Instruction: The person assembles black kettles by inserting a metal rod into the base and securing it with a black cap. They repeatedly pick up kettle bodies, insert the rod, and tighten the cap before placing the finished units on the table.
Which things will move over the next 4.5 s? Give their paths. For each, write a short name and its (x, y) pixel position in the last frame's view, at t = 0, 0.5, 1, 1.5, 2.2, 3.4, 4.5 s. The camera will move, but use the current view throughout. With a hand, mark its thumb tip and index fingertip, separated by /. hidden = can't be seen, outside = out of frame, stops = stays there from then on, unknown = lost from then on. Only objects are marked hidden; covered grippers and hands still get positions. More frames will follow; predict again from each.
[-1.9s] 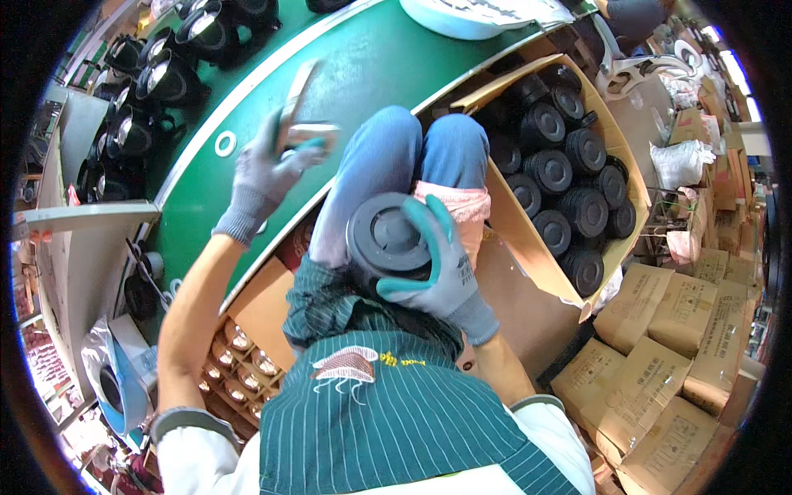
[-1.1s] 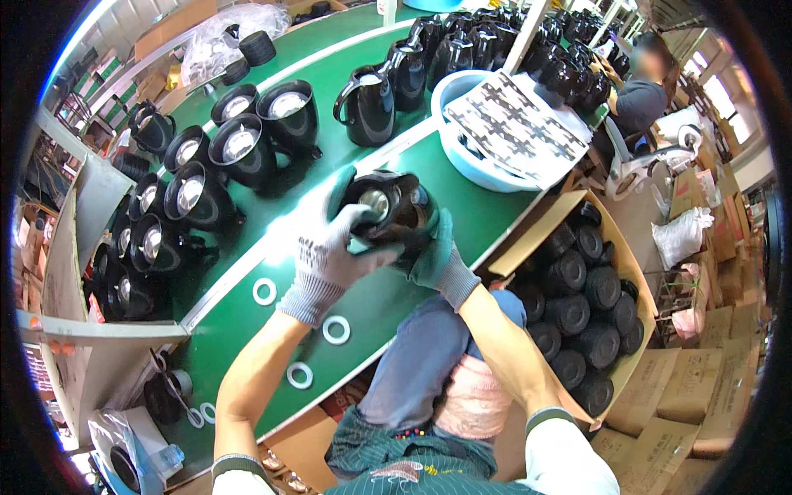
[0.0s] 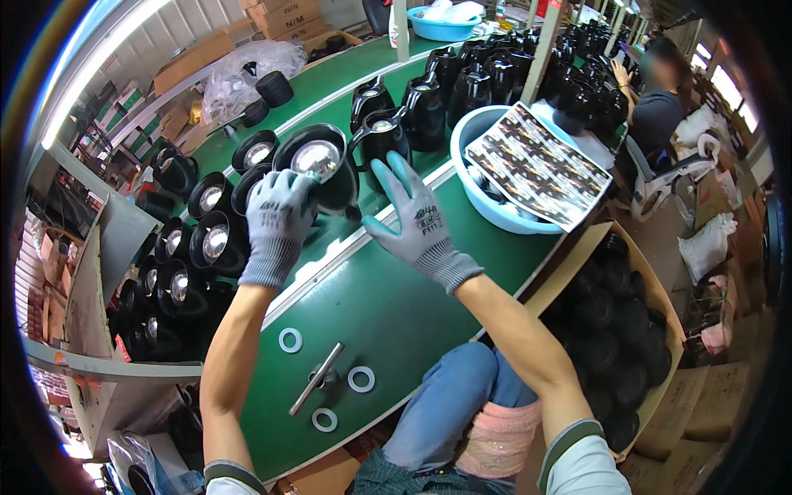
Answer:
black kettle: (321, 170) (405, 384) (388, 411) (396, 414) (410, 457) (436, 459) (412, 442)
round black base cap: hidden hidden (614, 363) (575, 376) (483, 484) (501, 455) (501, 447)
left hand: (313, 204)/(311, 182) (336, 423)/(320, 388) (376, 421)/(378, 402) (391, 436)/(397, 413) (402, 453)/(422, 428) (406, 487)/(422, 478) (365, 445)/(376, 429)
right hand: (370, 223)/(379, 170) (464, 470)/(489, 417) (580, 355)/(602, 345) (551, 414)/(591, 360) outside (503, 434)/(475, 417) (502, 451)/(491, 410)

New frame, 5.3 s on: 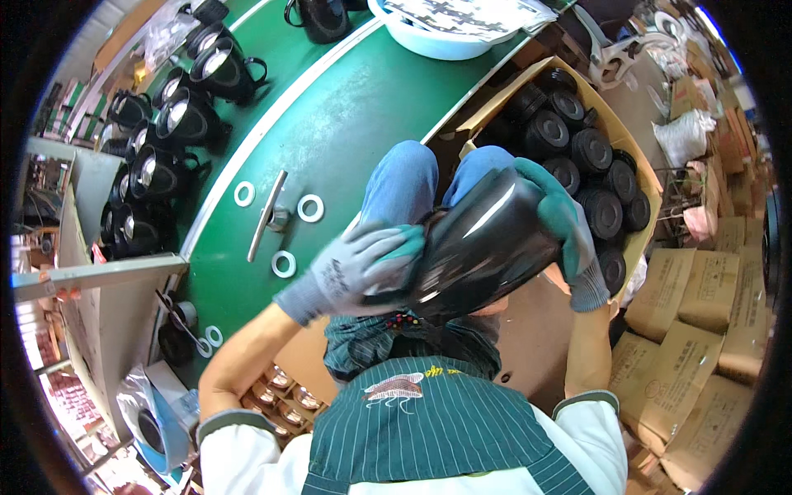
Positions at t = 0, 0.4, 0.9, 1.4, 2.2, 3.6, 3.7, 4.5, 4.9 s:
metal T-handle wrench: (271, 217) (273, 196) (449, 221) (403, 245) (418, 272) (418, 251) (409, 233) (302, 198) (270, 187)
black kettle: (480, 245) (429, 271) (412, 296) (412, 296) (412, 296) (412, 296) (412, 296) (335, 104) (287, 29)
round black base cap: (542, 204) (433, 245) (411, 282) (411, 282) (411, 282) (411, 282) (411, 282) (395, 87) hidden
left hand: (386, 282)/(388, 235) (283, 209)/(265, 190) (430, 270)/(405, 213) (412, 201)/(444, 195) (431, 248)/(393, 250) (399, 286)/(409, 220) (402, 279)/(406, 213) (323, 155)/(291, 113) (297, 28)/(273, 15)
right hand: (533, 207)/(514, 178) (476, 245)/(471, 200) (475, 174)/(446, 156) (452, 376)/(449, 352) (475, 311)/(430, 266) (461, 263)/(454, 238) (454, 264)/(452, 229) (406, 75)/(380, 89) (363, 102)/(350, 111)

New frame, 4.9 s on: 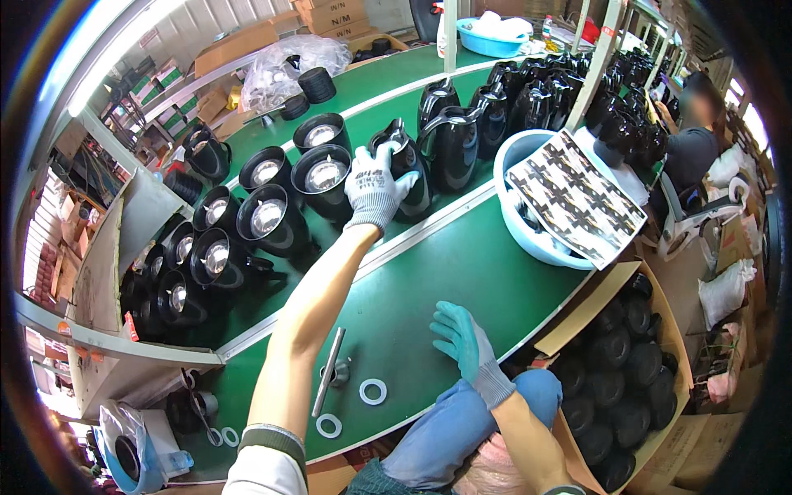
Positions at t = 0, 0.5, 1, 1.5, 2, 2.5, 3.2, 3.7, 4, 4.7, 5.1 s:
black kettle: (402, 173) (419, 172) stops
black kettle: (327, 183) (338, 191) (425, 388) (353, 410) (387, 413) (414, 460) (416, 465) (413, 468) (433, 465) (423, 474) (433, 466)
round black base cap: hidden hidden hidden (680, 421) (620, 348) outside outside outside outside outside outside
left hand: (414, 179)/(391, 149) (339, 220)/(336, 193) (372, 471)/(372, 453) (360, 416)/(372, 400) (400, 422)/(408, 403) (416, 467)/(431, 436) (358, 429)/(384, 421) (382, 465)/(387, 440) (370, 466)/(390, 444) (384, 459)/(395, 441) (327, 429)/(380, 413)
right hand: (461, 308)/(442, 303) (430, 332)/(431, 308) (441, 470)/(457, 452) outside (607, 340)/(626, 336) outside outside/(531, 484) outside/(499, 462) outside/(515, 464) outside/(511, 440) outside/(536, 454)

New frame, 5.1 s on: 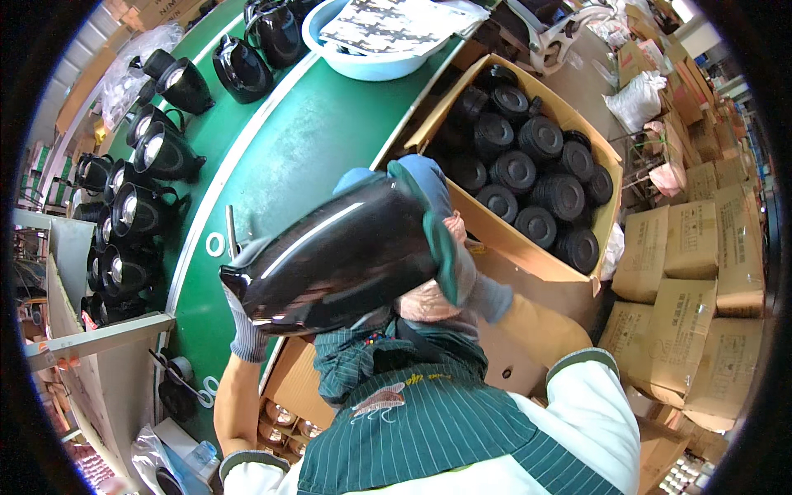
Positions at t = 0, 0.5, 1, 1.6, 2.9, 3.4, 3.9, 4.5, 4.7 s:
metal T-handle wrench: (233, 239) (233, 239) (363, 237) (378, 285) (269, 229) (257, 237) stops
black kettle: (332, 262) (405, 268) (383, 281) (385, 306) (392, 295) (281, 153) (209, 101) (219, 89) (219, 89)
black kettle: (183, 87) (183, 87) (183, 87) (183, 87) (183, 87) (183, 87) (183, 87) (176, 65) (152, 34)
round black base cap: (427, 233) (404, 244) (378, 263) (383, 295) (390, 276) (328, 109) hidden hidden hidden
left hand: (227, 271)/(269, 242) (289, 271)/(267, 244) (343, 269)/(345, 218) (345, 263)/(343, 232) (243, 242)/(243, 236) (289, 208)/(242, 186) (196, 74)/(186, 69) (171, 77)/(170, 67) (144, 58)/(144, 43)
right hand: (447, 244)/(409, 190) (422, 265)/(423, 207) (409, 283)/(427, 206) (431, 236)/(395, 226) (397, 332)/(397, 269) (333, 102)/(310, 118) (289, 182)/(285, 189) (280, 180)/(284, 176) (284, 155)/(281, 137)

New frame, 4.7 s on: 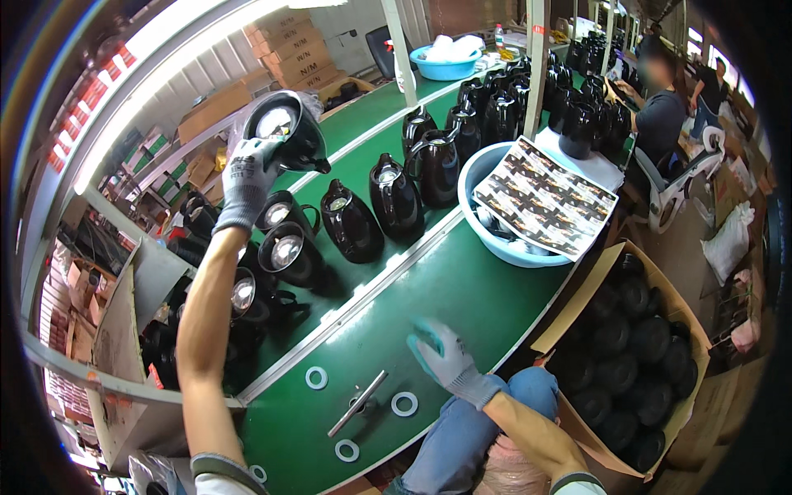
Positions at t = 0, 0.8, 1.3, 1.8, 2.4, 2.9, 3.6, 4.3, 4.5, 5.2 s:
black kettle: (287, 134) (442, 474) (427, 445) (441, 437) outside (454, 487) (432, 475) (453, 482) (444, 482) (481, 477)
round black base cap: hidden (654, 400) (654, 400) (647, 397) outside (523, 478) (503, 489) (535, 494) (523, 487) (552, 457)
left hand: (275, 160)/(277, 141) (367, 475)/(369, 441) (436, 422)/(427, 391) (432, 427)/(423, 394) (426, 489)/(447, 455) (402, 478)/(413, 466) (384, 445)/(385, 430) (393, 457)/(393, 440) (383, 454)/(383, 437) (435, 474)/(422, 450)
right hand: (416, 344)/(416, 321) outside/(502, 491) (605, 406)/(639, 386) (619, 403)/(664, 370) outside (522, 483)/(520, 432) outside/(525, 466) outside/(527, 442) (523, 493)/(523, 434) (559, 457)/(545, 431)

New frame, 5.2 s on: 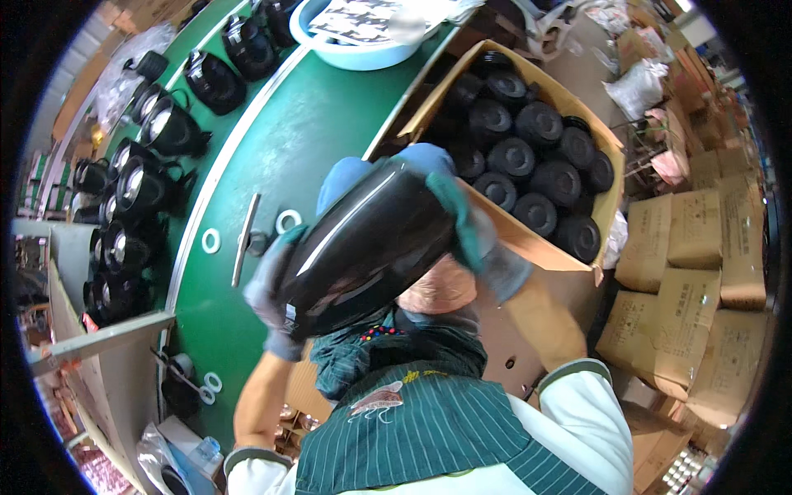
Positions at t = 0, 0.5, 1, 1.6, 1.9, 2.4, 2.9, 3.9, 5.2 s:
metal T-handle wrench: (250, 240) (247, 228) (374, 243) (365, 274) (368, 273) (359, 265) (370, 237) (387, 264) (215, 256)
black kettle: (365, 247) (377, 283) (379, 300) (379, 300) (379, 300) (379, 300) (379, 300) (379, 300) (231, 87)
round black base cap: (433, 198) (375, 266) (376, 290) (376, 290) (376, 290) (376, 290) (376, 290) (376, 290) hidden
left hand: (320, 263)/(293, 233) (258, 244)/(236, 230) (361, 284)/(353, 230) (315, 223)/(287, 188) (316, 222)/(310, 187) (470, 201)/(495, 185) (366, 263)/(344, 251) (362, 304)/(393, 230) (233, 93)/(214, 82)
right hand: (446, 203)/(417, 177) (390, 309)/(365, 226) (432, 188)/(388, 178) (409, 226)/(373, 221) (428, 236)/(392, 238) (376, 407)/(376, 377) (431, 340)/(380, 325) (442, 238)/(437, 259) (272, 90)/(248, 105)

